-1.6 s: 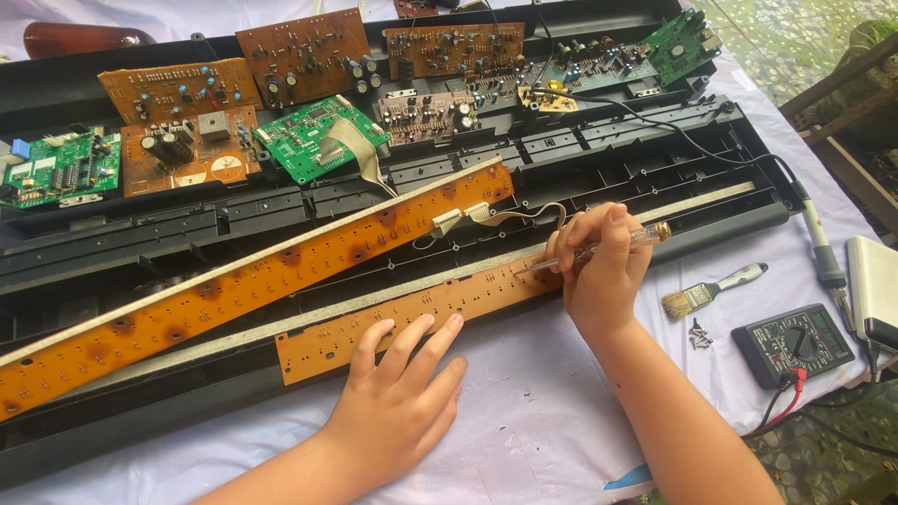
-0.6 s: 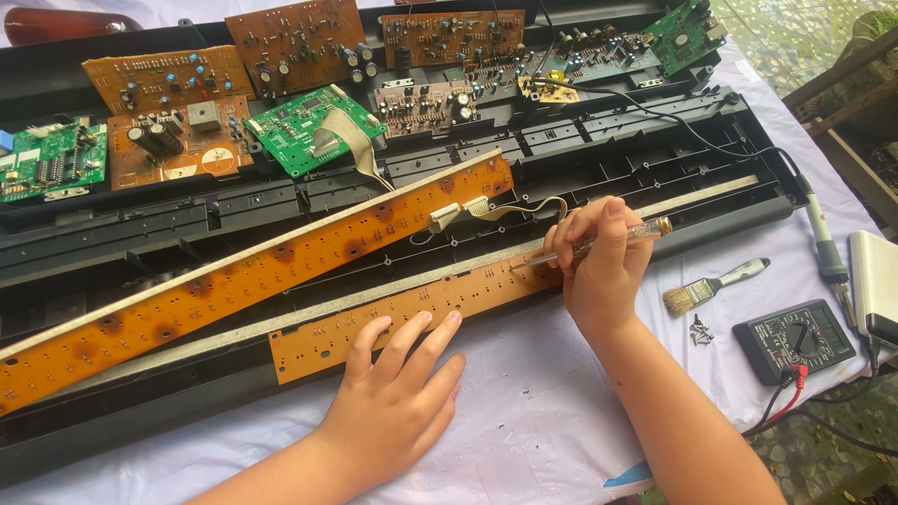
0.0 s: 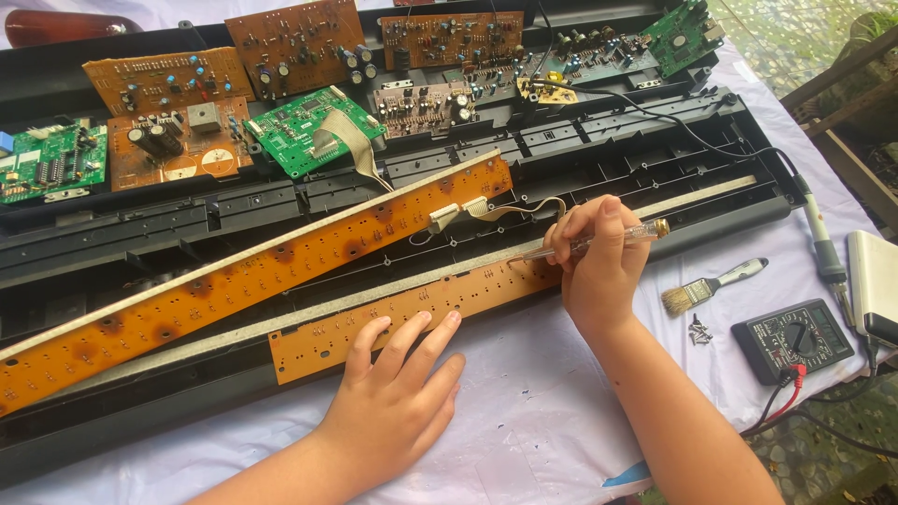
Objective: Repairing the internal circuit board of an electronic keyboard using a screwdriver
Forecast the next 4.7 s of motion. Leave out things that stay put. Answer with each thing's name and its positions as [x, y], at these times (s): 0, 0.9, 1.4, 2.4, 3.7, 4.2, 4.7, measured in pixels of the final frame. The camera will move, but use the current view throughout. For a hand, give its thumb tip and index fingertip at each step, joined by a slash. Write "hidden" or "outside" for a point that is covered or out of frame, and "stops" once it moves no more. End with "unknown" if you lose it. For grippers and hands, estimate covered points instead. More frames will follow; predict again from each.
clear-handled tester screwdriver with brass cap: [589, 243] [613, 236] [606, 242] [602, 248] stops
right hand: [611, 200]/[573, 238] [643, 192]/[601, 229] [625, 200]/[589, 238] [621, 207]/[586, 244] [623, 211]/[584, 244] [629, 210]/[587, 243] [621, 209]/[585, 244]

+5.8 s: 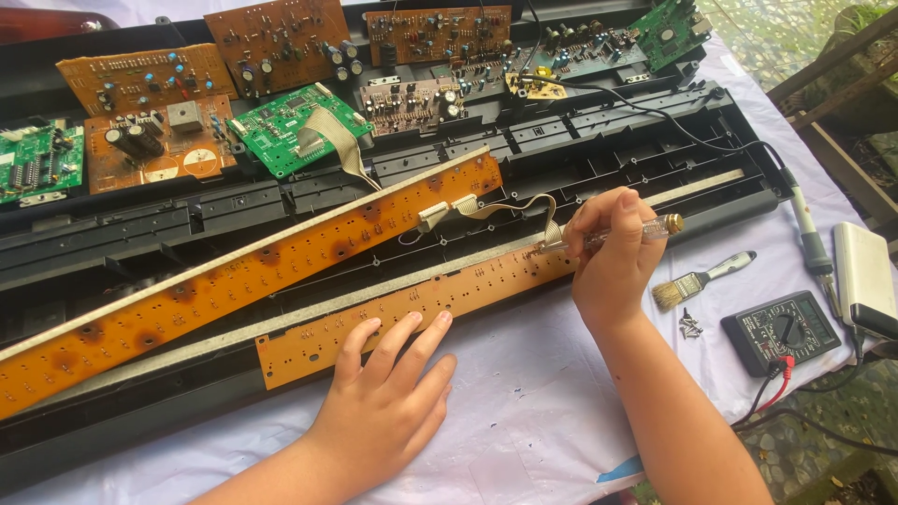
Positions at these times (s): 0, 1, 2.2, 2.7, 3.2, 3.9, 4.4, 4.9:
clear-handled tester screwdriver with brass cap: [606, 237] [613, 232] [610, 239] [609, 240] [607, 240] [418, 228] [346, 251] [336, 272]
left hand: [439, 388]/[441, 369] [441, 389]/[441, 370] [439, 388]/[441, 369] [440, 389]/[442, 368] [437, 390]/[440, 367] [419, 350]/[418, 352] [416, 367]/[416, 364] [416, 385]/[420, 376]
right hand: [627, 195]/[585, 230] [633, 189]/[591, 225] [630, 195]/[588, 232] [625, 200]/[583, 235] [631, 199]/[588, 232] [418, 198]/[391, 222] [325, 224]/[326, 263] [311, 252]/[316, 291]

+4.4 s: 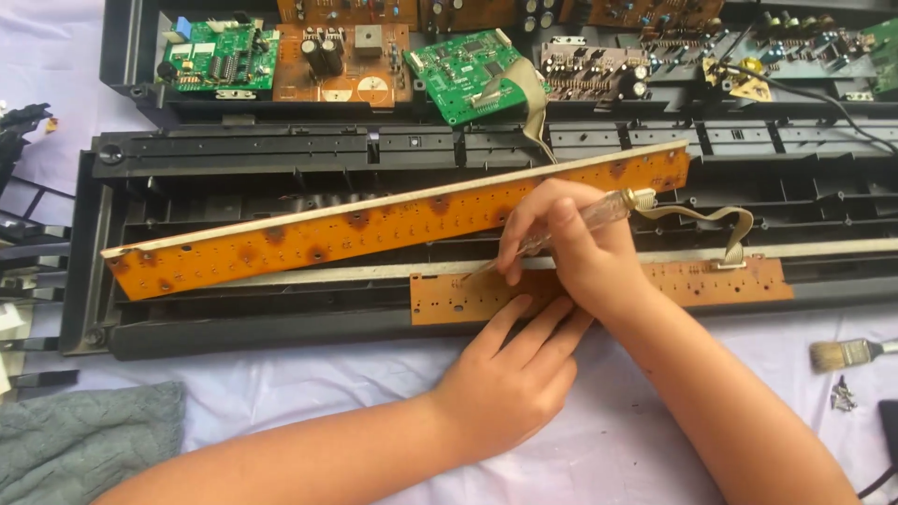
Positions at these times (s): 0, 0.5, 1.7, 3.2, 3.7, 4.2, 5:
clear-handled tester screwdriver with brass cap: [556, 236] [544, 257] [560, 285] [580, 261] [586, 258] [598, 258] [606, 256]
left hand: [562, 371]/[556, 364] [556, 388]/[558, 379] [557, 397]/[558, 380] [568, 425]/[563, 383] [562, 416]/[562, 381] stops
right hand: [556, 203]/[518, 239] [537, 231]/[503, 267] [536, 272]/[499, 268] [576, 220]/[531, 255] [585, 216]/[533, 248] [613, 218]/[541, 247] [635, 213]/[559, 243]

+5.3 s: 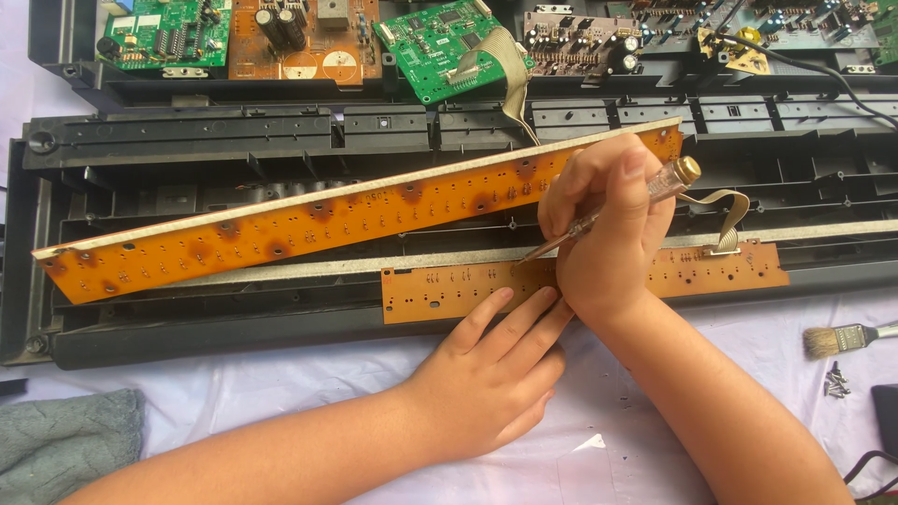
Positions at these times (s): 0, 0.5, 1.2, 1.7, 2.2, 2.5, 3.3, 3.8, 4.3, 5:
clear-handled tester screwdriver with brass cap: [603, 215] [596, 216] [555, 232] [591, 214] [624, 200] [625, 196] [610, 189] [612, 194] [605, 232] [604, 245]
right hand: [633, 156]/[579, 193] [605, 154]/[558, 206] [569, 185]/[511, 218] [581, 152]/[553, 210] [602, 150]/[575, 202] [613, 136]/[577, 170] [601, 137]/[599, 123] [613, 139]/[604, 135] [598, 202]/[599, 186] [609, 234]/[588, 198]

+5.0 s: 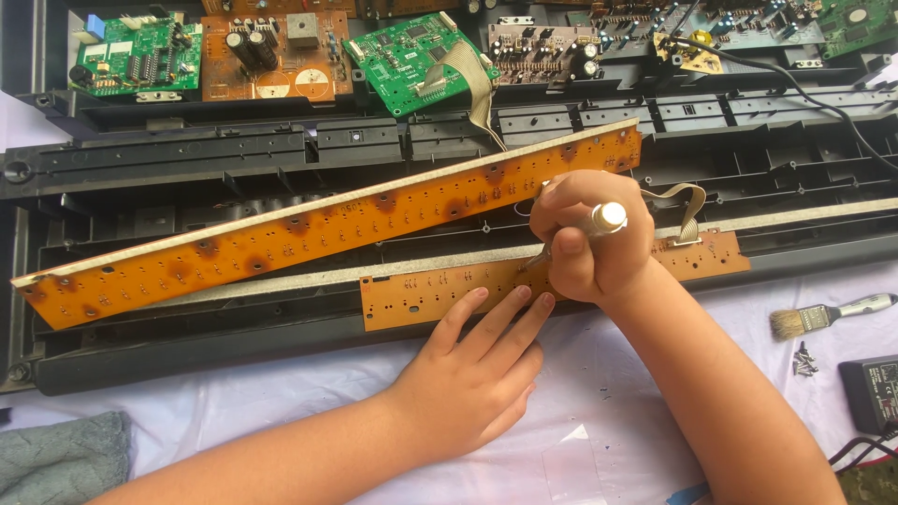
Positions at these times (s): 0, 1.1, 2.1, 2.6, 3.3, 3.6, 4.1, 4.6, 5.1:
clear-handled tester screwdriver with brass cap: [567, 243] [571, 239] [579, 213] [570, 223] [568, 213] [726, 175] [714, 246] [699, 262] [701, 267]
right hand: [569, 232]/[550, 199] [566, 219]/[584, 232] [578, 179]/[585, 183] [563, 204]/[565, 206] [577, 193]/[562, 182] [790, 140]/[730, 126] [769, 228]/[755, 226] [712, 261]/[724, 249] [721, 267]/[717, 240]

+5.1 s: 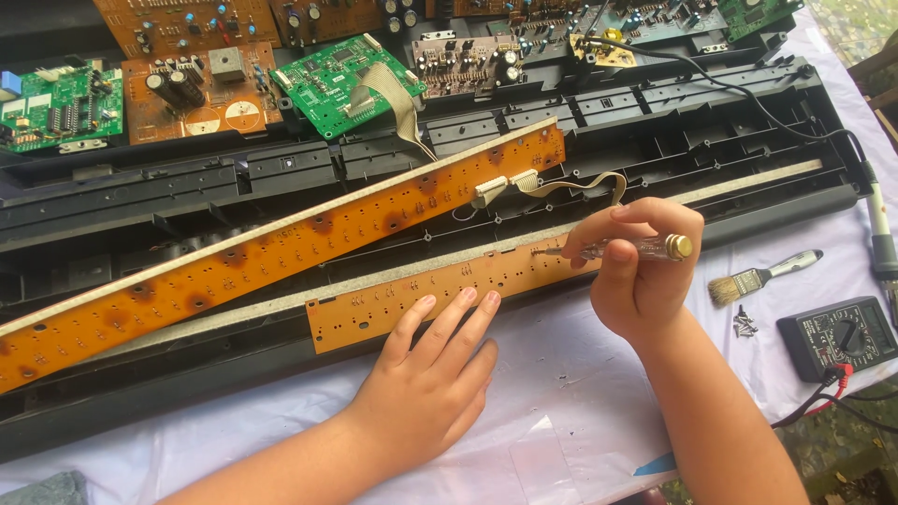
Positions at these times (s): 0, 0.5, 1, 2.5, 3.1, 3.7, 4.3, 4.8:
clear-handled tester screwdriver with brass cap: [612, 250] [612, 238] [626, 235] [611, 238] stops
right hand: [626, 248]/[623, 224] [620, 231]/[605, 208] [647, 223]/[630, 198] [614, 228]/[607, 193] [609, 228]/[623, 155] [607, 233]/[578, 210] [619, 226]/[576, 202] [617, 228]/[571, 206]

